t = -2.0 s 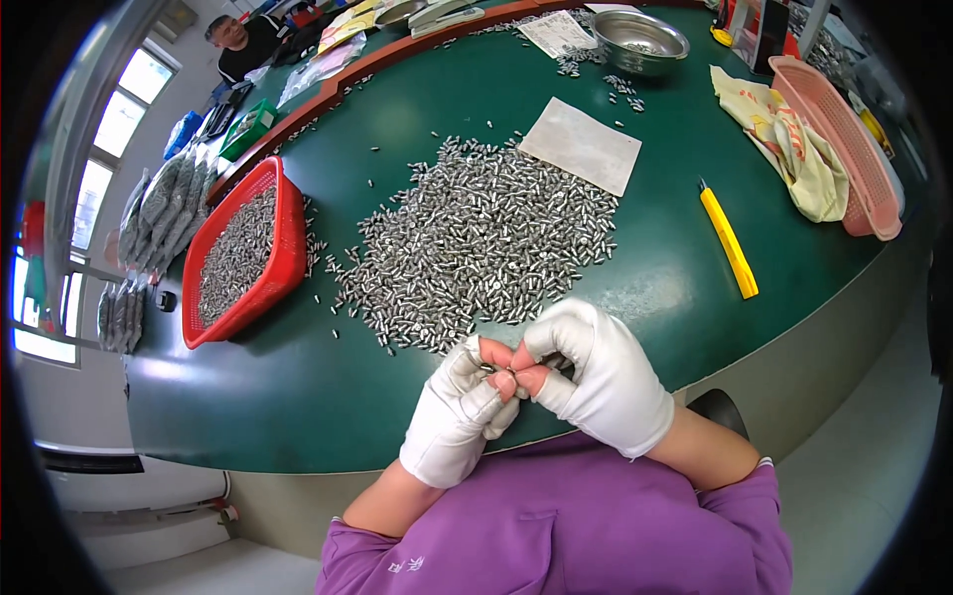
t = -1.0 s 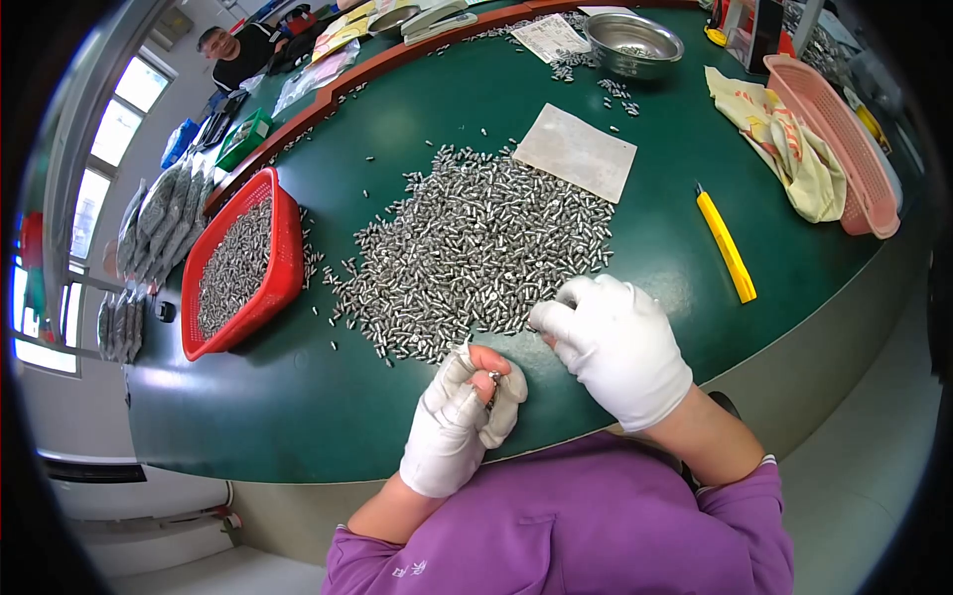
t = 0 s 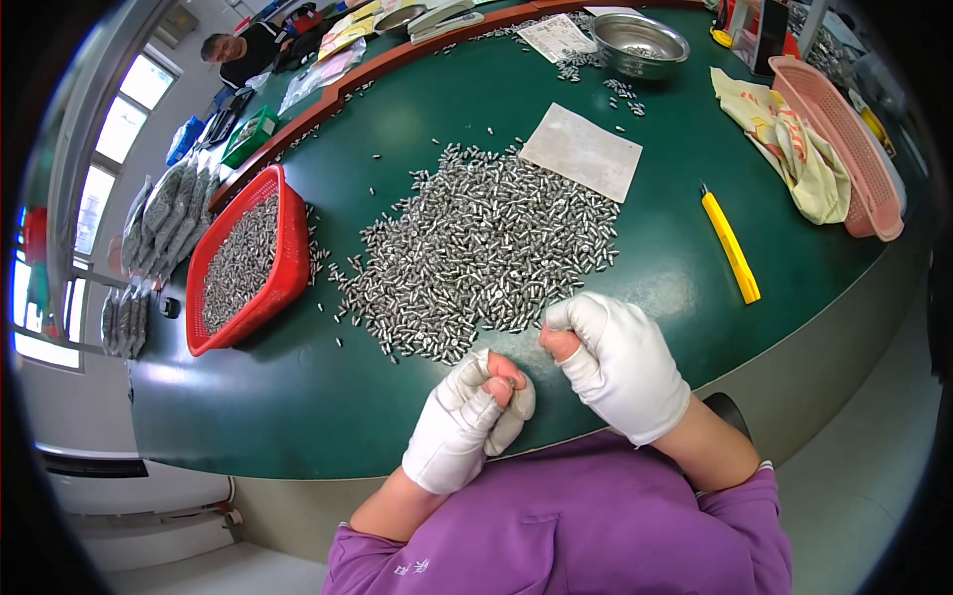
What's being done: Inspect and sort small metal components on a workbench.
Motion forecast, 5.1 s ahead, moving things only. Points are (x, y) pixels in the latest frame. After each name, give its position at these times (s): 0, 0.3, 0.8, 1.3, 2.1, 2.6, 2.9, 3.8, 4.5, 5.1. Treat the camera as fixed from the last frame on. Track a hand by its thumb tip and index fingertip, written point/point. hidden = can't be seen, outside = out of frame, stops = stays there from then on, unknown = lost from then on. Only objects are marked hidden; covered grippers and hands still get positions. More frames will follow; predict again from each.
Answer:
left hand: (504, 385)/(517, 384) (492, 379)/(511, 376) (497, 380)/(515, 361) (499, 379)/(509, 370) (495, 385)/(511, 362) (513, 387)/(521, 371) (504, 379)/(515, 373) (498, 380)/(514, 358) (503, 378)/(514, 373) (493, 375)/(514, 372)
right hand: (543, 346)/(549, 339) (569, 333)/(551, 318) (548, 351)/(547, 338) (536, 382)/(529, 368) (576, 319)/(574, 310) (526, 387)/(525, 372) (529, 385)/(530, 369) (553, 344)/(552, 333) (533, 372)/(531, 357) (590, 315)/(576, 296)

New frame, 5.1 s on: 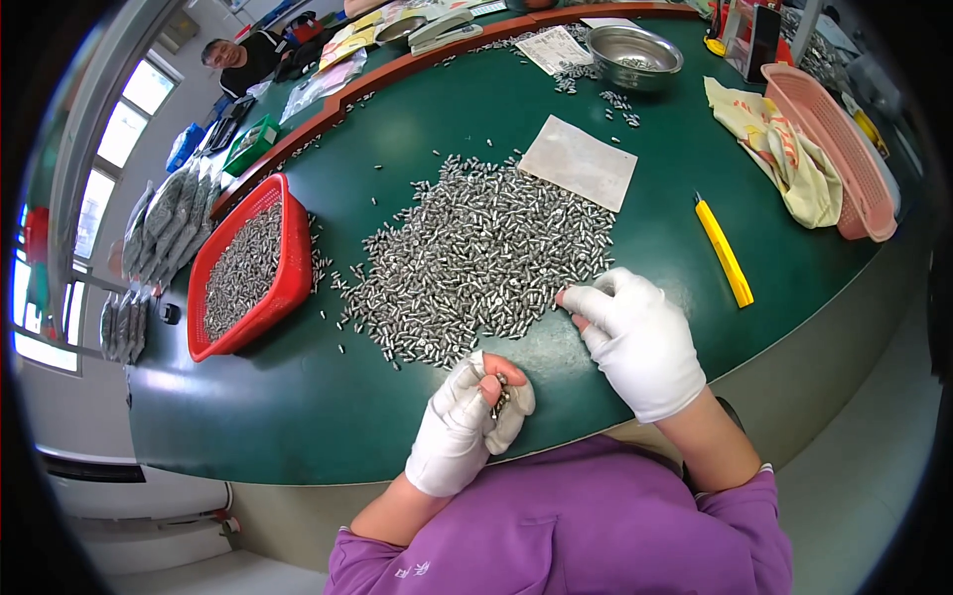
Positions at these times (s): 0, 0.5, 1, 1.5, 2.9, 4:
yellow utility knife: (724, 251) (724, 251) (724, 251) (724, 251) (712, 239) (568, 411)
small silver metal component: hidden hidden (515, 384) (506, 381) hidden (534, 398)
left hand: (493, 380)/(513, 378) (495, 385)/(517, 371) (504, 387)/(512, 377) (498, 383)/(507, 383) (268, 278)/(264, 265) (511, 403)/(513, 400)
right hand: (586, 322)/(573, 303) (568, 328)/(568, 318) (520, 392)/(524, 377) (546, 369)/(543, 353) (729, 262)/(731, 222) (613, 456)/(580, 408)

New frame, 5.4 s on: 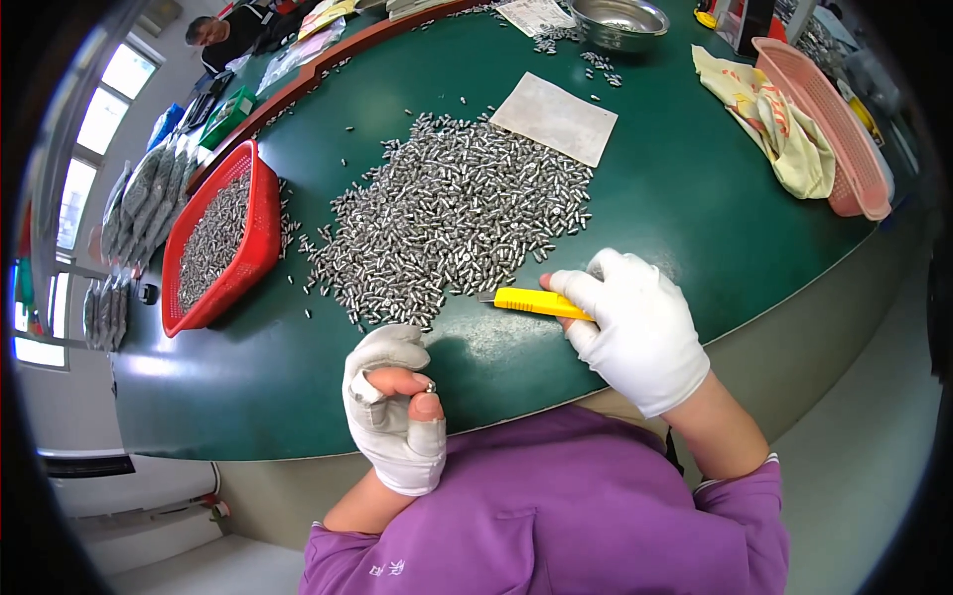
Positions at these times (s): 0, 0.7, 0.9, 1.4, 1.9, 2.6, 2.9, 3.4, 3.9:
yellow utility knife: (543, 303) (731, 191) (725, 183) stops
small silver metal component: (430, 388) (418, 372) (413, 370) (417, 369) (391, 366) hidden hidden hidden hidden
left hand: (446, 404)/(411, 387) (425, 383)/(397, 368) (419, 385)/(391, 370) (421, 381)/(394, 368) (396, 379)/(375, 365) (262, 389)/(246, 371) (371, 349)/(358, 329) (441, 334)/(446, 318) (479, 340)/(494, 322)
right hand: (576, 316)/(562, 287) (731, 209)/(749, 182) (724, 206)/(734, 176) (608, 302)/(582, 280) (844, 268)/(853, 275) (466, 462)/(420, 396) (720, 268)/(728, 217) (569, 269)/(571, 258) (523, 331)/(523, 314)

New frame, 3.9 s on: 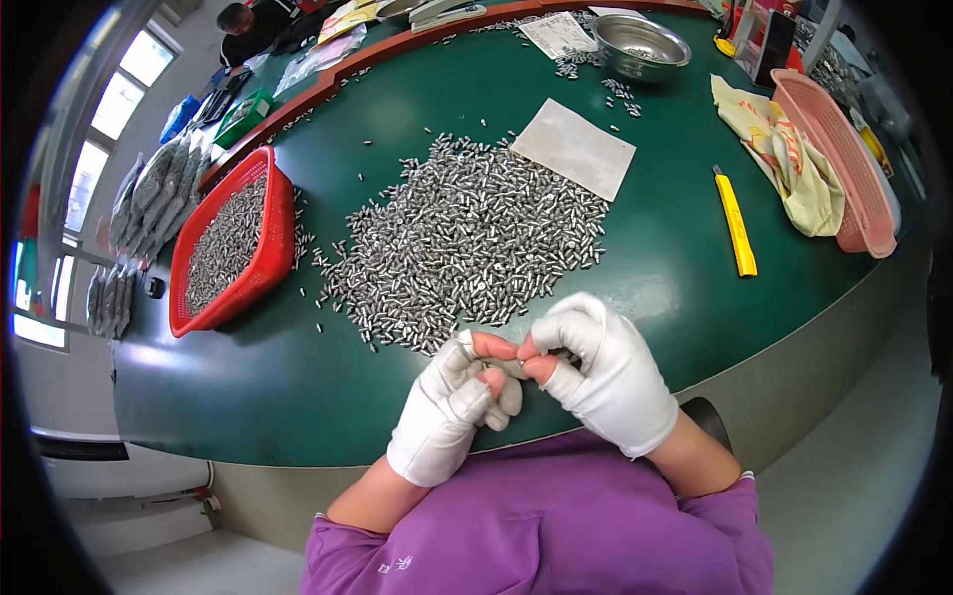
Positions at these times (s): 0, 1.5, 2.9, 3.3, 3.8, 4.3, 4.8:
yellow utility knife: (734, 223) (723, 259) (551, 404) (553, 402) (685, 246) stops
small silver metal component: (521, 361) (510, 382) (511, 391) (510, 384) (445, 335) hidden hidden
left hand: (491, 369)/(505, 350) (508, 395)/(499, 383) (503, 404)/(491, 399) (501, 398)/(491, 393) (430, 340)/(437, 341) (474, 350)/(493, 355) (464, 333)/(468, 336)
right hand: (533, 361)/(534, 345) (738, 297)/(740, 278) (593, 454)/(568, 405) (602, 444)/(571, 397) (659, 296)/(653, 272) (538, 321)/(538, 313) (480, 338)/(470, 314)

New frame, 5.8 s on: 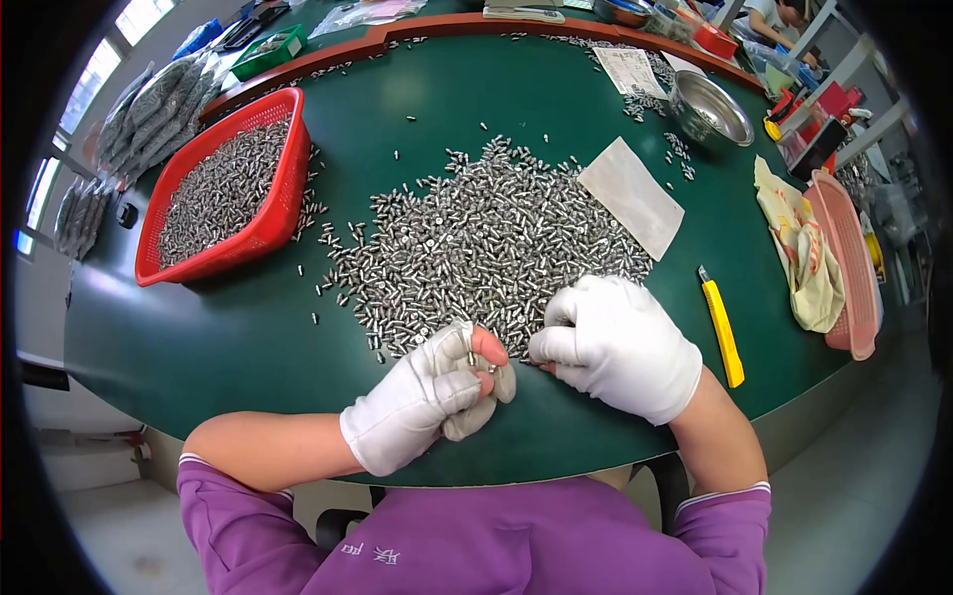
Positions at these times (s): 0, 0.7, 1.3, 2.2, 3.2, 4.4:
left hand: (487, 377)/(501, 361) (505, 378)/(514, 385) (490, 367)/(511, 375) (482, 361)/(502, 374) (498, 371)/(505, 373) (506, 386)/(506, 383)
right hand: (556, 363)/(552, 357) (534, 365)/(528, 350) (530, 358)/(526, 345) (535, 359)/(532, 350) (518, 379)/(519, 357) (524, 384)/(525, 365)

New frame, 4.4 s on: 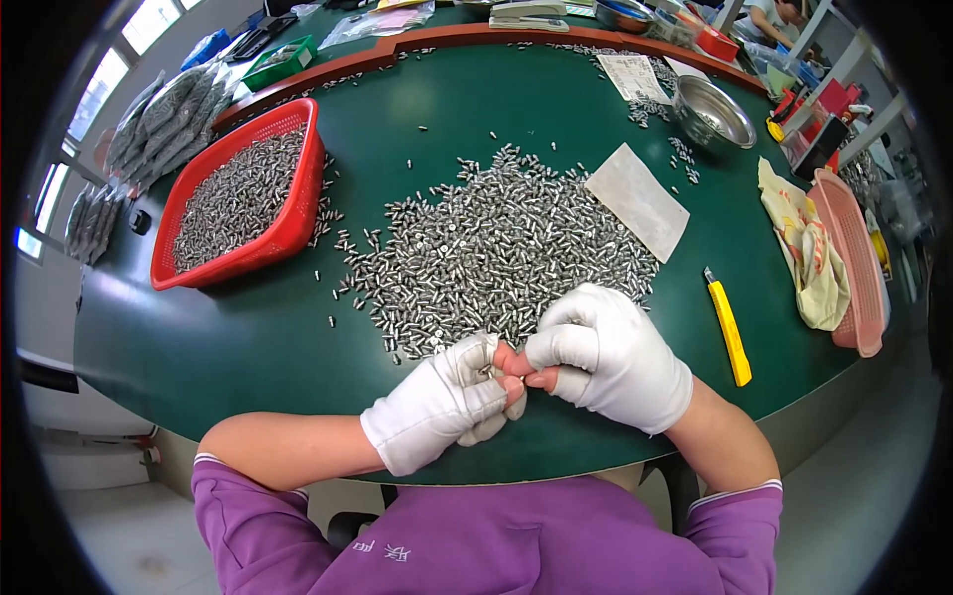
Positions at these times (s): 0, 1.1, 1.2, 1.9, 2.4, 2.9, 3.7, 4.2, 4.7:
left hand: (515, 383)/(515, 381) (504, 383)/(511, 369) (511, 380)/(514, 368) (509, 376)/(512, 366) (507, 363)/(513, 370) (493, 366)/(511, 360) (510, 372)/(515, 366) (506, 363)/(513, 372) (498, 362)/(514, 368)
right hand: (533, 382)/(534, 363) (542, 356)/(540, 344) (537, 364)/(535, 349) (523, 367)/(523, 347) (529, 373)/(525, 353) (542, 353)/(543, 344) (521, 377)/(528, 354) (541, 350)/(542, 337) (538, 351)/(541, 337)

